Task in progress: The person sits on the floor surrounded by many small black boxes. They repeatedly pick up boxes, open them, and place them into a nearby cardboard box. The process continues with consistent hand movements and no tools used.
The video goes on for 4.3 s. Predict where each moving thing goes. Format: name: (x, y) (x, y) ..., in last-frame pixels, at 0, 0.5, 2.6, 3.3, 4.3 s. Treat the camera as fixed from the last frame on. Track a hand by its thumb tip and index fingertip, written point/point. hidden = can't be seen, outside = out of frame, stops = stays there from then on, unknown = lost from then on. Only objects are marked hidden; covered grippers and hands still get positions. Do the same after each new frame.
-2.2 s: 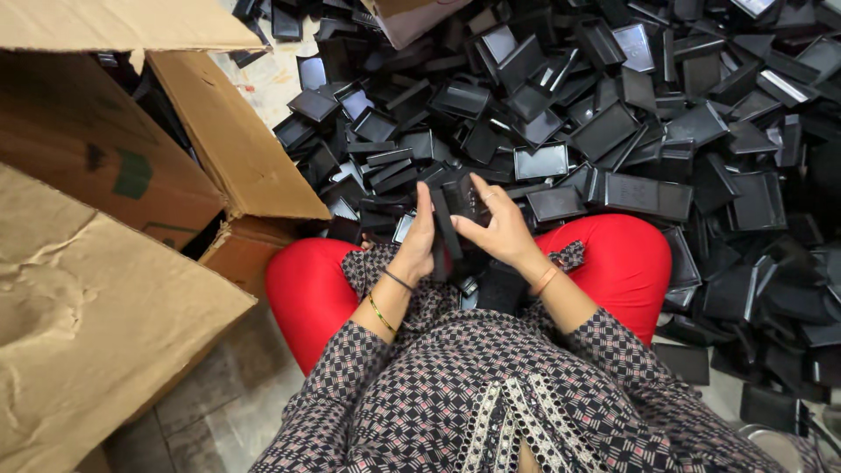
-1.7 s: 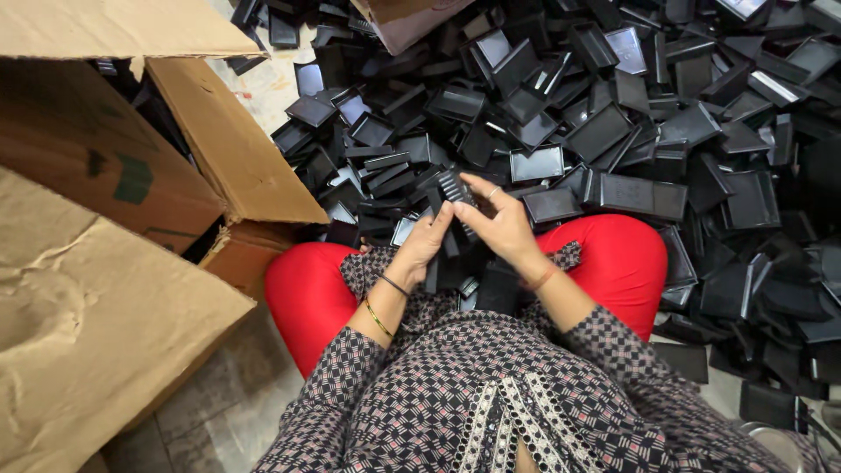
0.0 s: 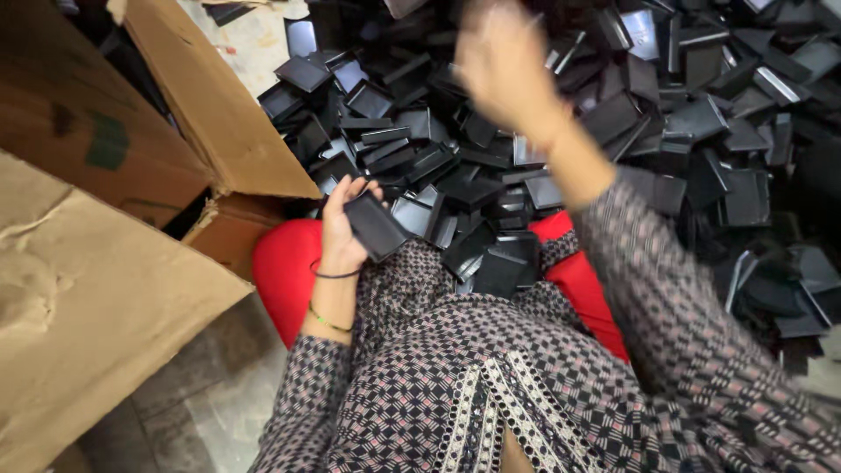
black plastic case half: (376, 226) (430, 241) hidden hidden hidden
left hand: (344, 179)/(361, 183) (409, 180)/(442, 202) (379, 160)/(370, 149) (388, 194)/(404, 197) (481, 181)/(479, 150)
right hand: (457, 107)/(464, 97) (490, 170)/(501, 160) unknown

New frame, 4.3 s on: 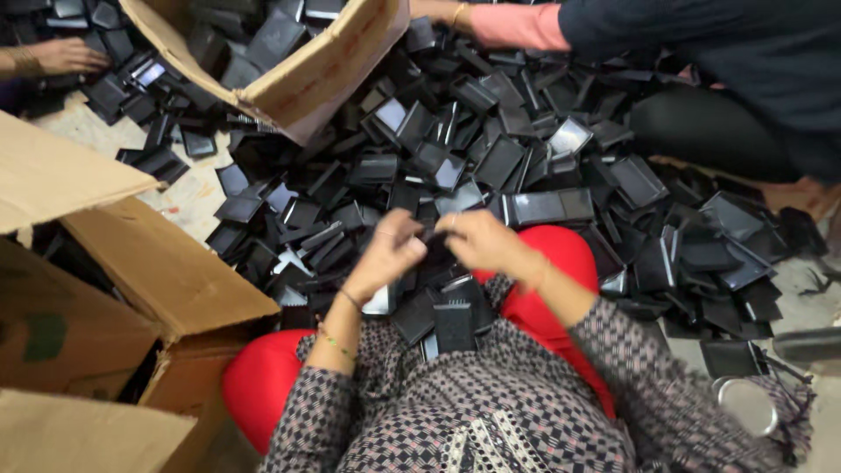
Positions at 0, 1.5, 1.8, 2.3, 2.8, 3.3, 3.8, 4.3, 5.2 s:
ribbed black plastic case: (432, 240) (382, 259) (377, 272) (379, 257) (381, 286) (385, 263) (393, 272) hidden hidden
left hand: (416, 248)/(408, 222) (336, 244)/(372, 234) (324, 251)/(361, 237) (311, 256)/(351, 240) (330, 260)/(366, 253) (344, 245)/(364, 252) (357, 242)/(363, 267) (288, 259)/(312, 253) (385, 255)/(413, 265)
right hand: (457, 238)/(442, 228) (398, 279)/(391, 251) (385, 298)/(382, 264) (382, 287)/(380, 252) (388, 312)/(383, 278) (402, 287)/(401, 270) (405, 285)/(404, 253) (358, 74)/(361, 48) (433, 283)/(432, 275)

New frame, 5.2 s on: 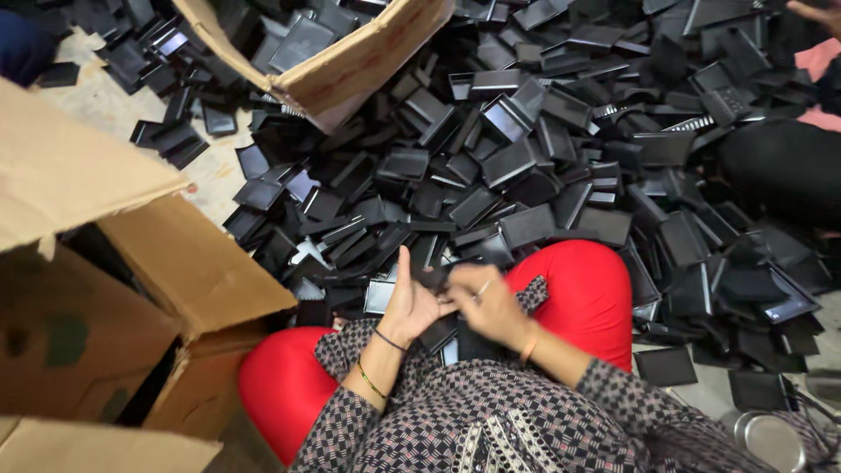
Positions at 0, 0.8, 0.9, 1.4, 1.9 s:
black plastic case half: (435, 279) (400, 304) (420, 308) (416, 284) hidden
ribbed black plastic case half: hidden (436, 209) (433, 257) (429, 255) (421, 268)
left hand: (407, 254)/(434, 266) (391, 260)/(404, 261) (407, 256)/(420, 256) (379, 232)/(415, 230) (365, 232)/(409, 230)
right hand: (456, 289)/(456, 281) (449, 224)/(450, 215) (452, 247)/(449, 228) (433, 285)/(438, 248) (429, 300)/(431, 261)

